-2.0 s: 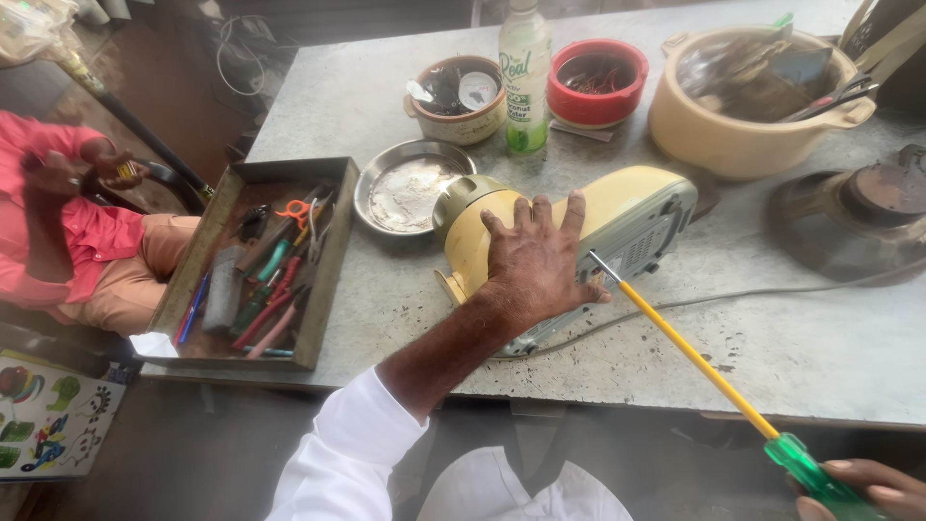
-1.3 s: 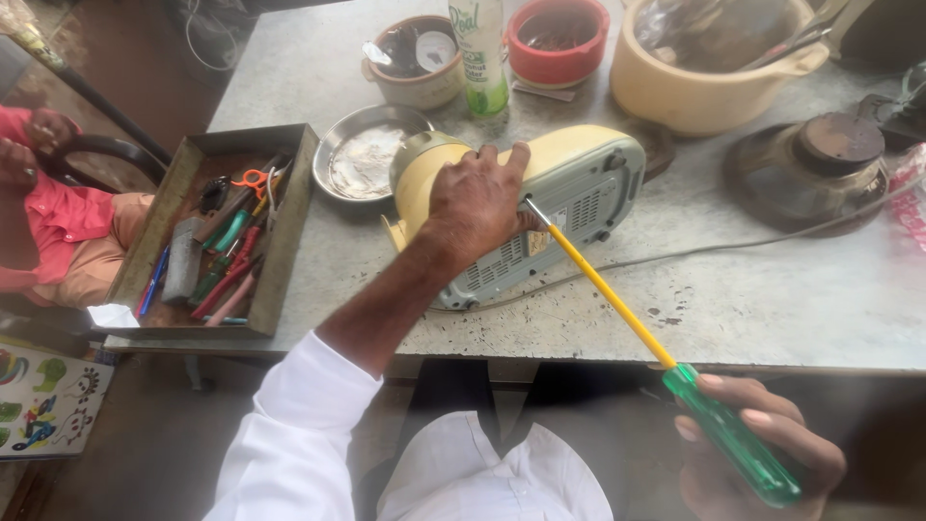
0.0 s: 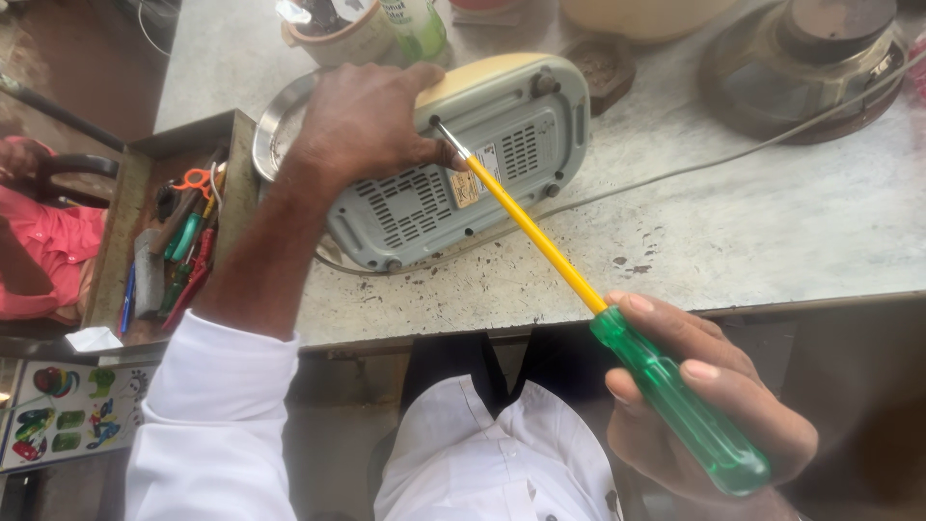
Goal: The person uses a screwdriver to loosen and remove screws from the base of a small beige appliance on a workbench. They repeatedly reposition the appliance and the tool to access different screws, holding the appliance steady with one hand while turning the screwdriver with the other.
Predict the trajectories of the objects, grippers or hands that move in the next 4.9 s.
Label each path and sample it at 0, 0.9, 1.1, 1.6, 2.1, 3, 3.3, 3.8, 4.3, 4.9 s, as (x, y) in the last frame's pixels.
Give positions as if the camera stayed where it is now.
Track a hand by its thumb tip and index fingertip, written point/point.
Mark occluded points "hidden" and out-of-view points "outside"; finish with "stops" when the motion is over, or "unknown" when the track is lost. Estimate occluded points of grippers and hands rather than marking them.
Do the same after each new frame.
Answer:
screwdriver with green handle and yellow shaft: (582, 287) (585, 258) (578, 259) (586, 247) (571, 250) (552, 255) (558, 260) (546, 242) (547, 253) (514, 314)
beige appliance with grey base: (441, 156) (451, 154) (453, 152) (452, 152) (451, 153) (445, 157) (445, 158) (428, 158) (413, 157) (390, 177)
left hand: (466, 165)/(436, 84) (460, 143)/(439, 76) (457, 141)/(438, 74) (461, 144)/(439, 78) (458, 148)/(437, 78) (458, 156)/(432, 84) (461, 157)/(433, 84) (454, 166)/(414, 99) (443, 168)/(398, 109) (416, 183)/(387, 133)
right hand: (615, 358)/(688, 346) (603, 334)/(671, 304) (592, 331)/(669, 308) (591, 333)/(672, 292) (580, 362)/(681, 330) (589, 361)/(652, 333) (603, 367)/(638, 341) (628, 346)/(644, 312) (604, 355)/(638, 295) (559, 381)/(581, 345)

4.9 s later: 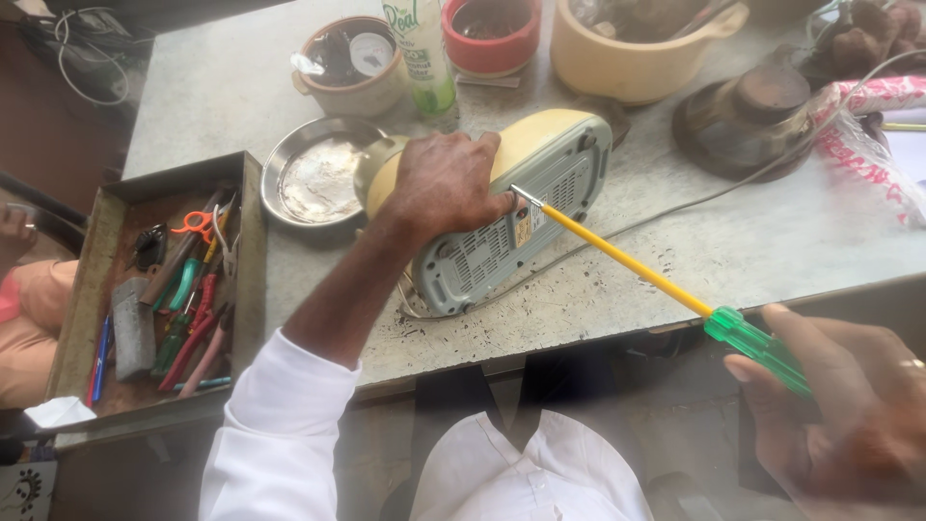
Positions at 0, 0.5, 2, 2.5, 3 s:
screwdriver with green handle and yellow shaft: (683, 297) (669, 321) (686, 334) (680, 327) (677, 316)
beige appliance with grey base: (489, 203) (479, 207) (446, 196) stops
left hand: (522, 206)/(483, 165) (503, 230)/(484, 158) (481, 222)/(454, 160) (478, 220)/(452, 161) (474, 219)/(451, 168)
right hand: (736, 345)/(768, 307) (734, 366)/(728, 339) (726, 363)/(715, 353) (698, 346)/(716, 318) (679, 342)/(699, 322)

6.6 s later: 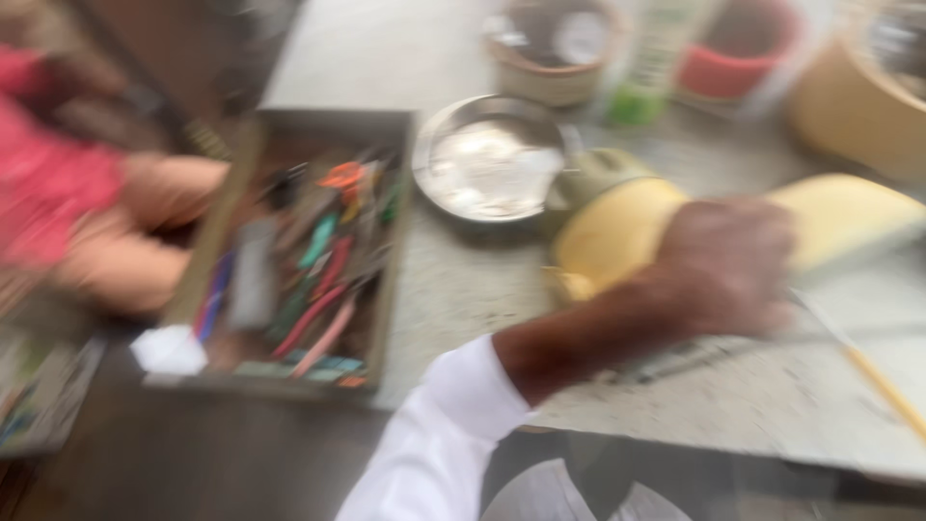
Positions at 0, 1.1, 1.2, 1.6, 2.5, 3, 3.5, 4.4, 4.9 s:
screwdriver with green handle and yellow shaft: (886, 391) outside outside outside outside outside outside outside (909, 393)
beige appliance with grey base: (731, 253) (755, 257) (757, 258) (763, 262) (797, 275) (772, 272) (760, 262) (729, 261) (665, 254)
left hand: (766, 303)/(755, 263) (803, 313)/(777, 223) (806, 314)/(779, 225) (813, 318)/(787, 226) (836, 320)/(823, 217) (816, 320)/(795, 227) (810, 317)/(782, 219) (811, 315)/(768, 216) (758, 304)/(723, 258)
right hand: (871, 431)/(873, 410) outside outside outside outside outside outside outside unknown

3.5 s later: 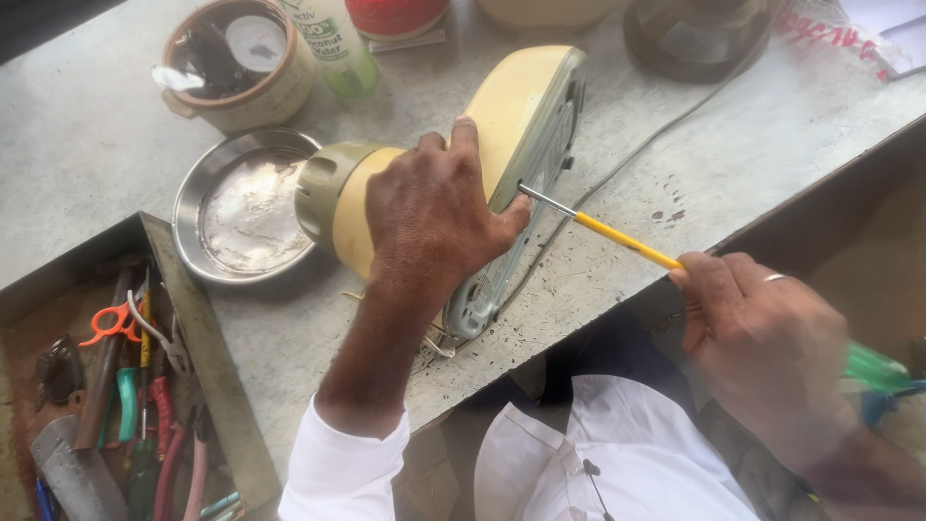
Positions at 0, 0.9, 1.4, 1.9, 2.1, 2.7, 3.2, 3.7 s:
screwdriver with green handle and yellow shaft: (674, 266) (677, 241) (634, 216) (602, 196) (673, 211) (833, 265) (821, 231) (703, 265)
beige appliance with grey base: (463, 188) (435, 207) (415, 217) (442, 201) (452, 199) (522, 172) (544, 176) (554, 209)
left hand: (524, 209)/(456, 141) (511, 215)/(436, 149) (500, 216)/(457, 191) (511, 212)/(467, 180) (512, 216)/(450, 153) (549, 204)/(488, 122) (565, 205)/(515, 126) (564, 201)/(501, 171)
right hand: (676, 281)/(687, 271) (660, 255)/(672, 239) unknown

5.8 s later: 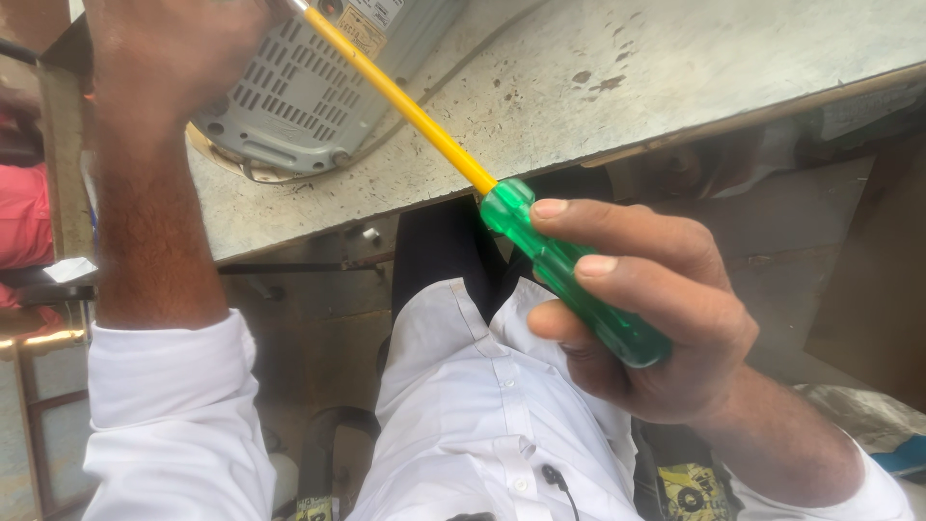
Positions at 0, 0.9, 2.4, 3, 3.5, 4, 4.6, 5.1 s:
screwdriver with green handle and yellow shaft: (456, 156) (454, 160) (453, 158) (459, 152) (403, 153) (355, 141) (387, 95) (386, 92)
beige appliance with grey base: (307, 65) (311, 62) (312, 64) (313, 65) outside stops
left hand: (270, 4)/outside (258, 10)/outside outside outside (327, 104)/(280, 45) (329, 100)/(352, 103) (334, 79)/(368, 52) (354, 79)/(388, 53)
right hand: (532, 323)/(602, 272) (504, 324)/(570, 287) (494, 276)/(502, 251) (507, 272)/(537, 218) (469, 265)/(502, 197) (464, 287)/(393, 263) (485, 203)/(509, 143) (460, 193)/(469, 132)

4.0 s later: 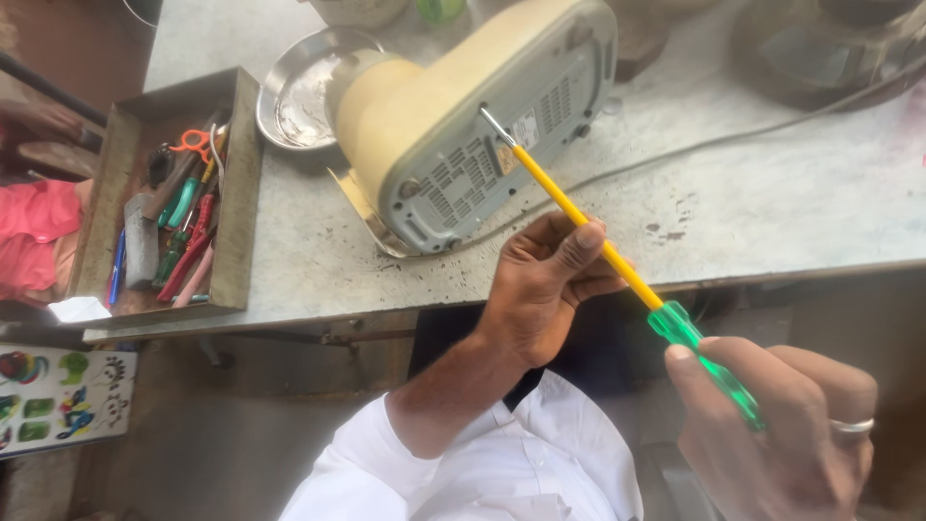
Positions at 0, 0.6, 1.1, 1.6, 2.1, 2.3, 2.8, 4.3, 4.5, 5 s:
screwdriver with green handle and yellow shaft: (619, 265) (620, 236) (614, 232) (620, 234) (624, 227) (632, 232) (634, 364) (629, 320) (634, 315) (640, 308)
beige appliance with grey base: (466, 127) (466, 127) (466, 127) (466, 127) (466, 127) (466, 127) (466, 127) (463, 151) (459, 154) (456, 156)
left hand: (591, 233)/(599, 236) (595, 221)/(612, 207) (598, 221)/(613, 207) (603, 220)/(618, 208) (605, 207)/(626, 200) (601, 209)/(626, 189) (477, 290)/(453, 282) (432, 162)/(370, 134) (429, 156)/(374, 127) (434, 159)/(385, 128)
right hand: (699, 375)/(682, 354) (698, 319)/(723, 284) (679, 309)/(702, 274) (689, 308)/(707, 275) (681, 320)/(691, 285) (701, 316)/(731, 272) (702, 420)/(694, 378) (682, 392)/(766, 396) (687, 395)/(781, 387) (666, 387)/(781, 386)

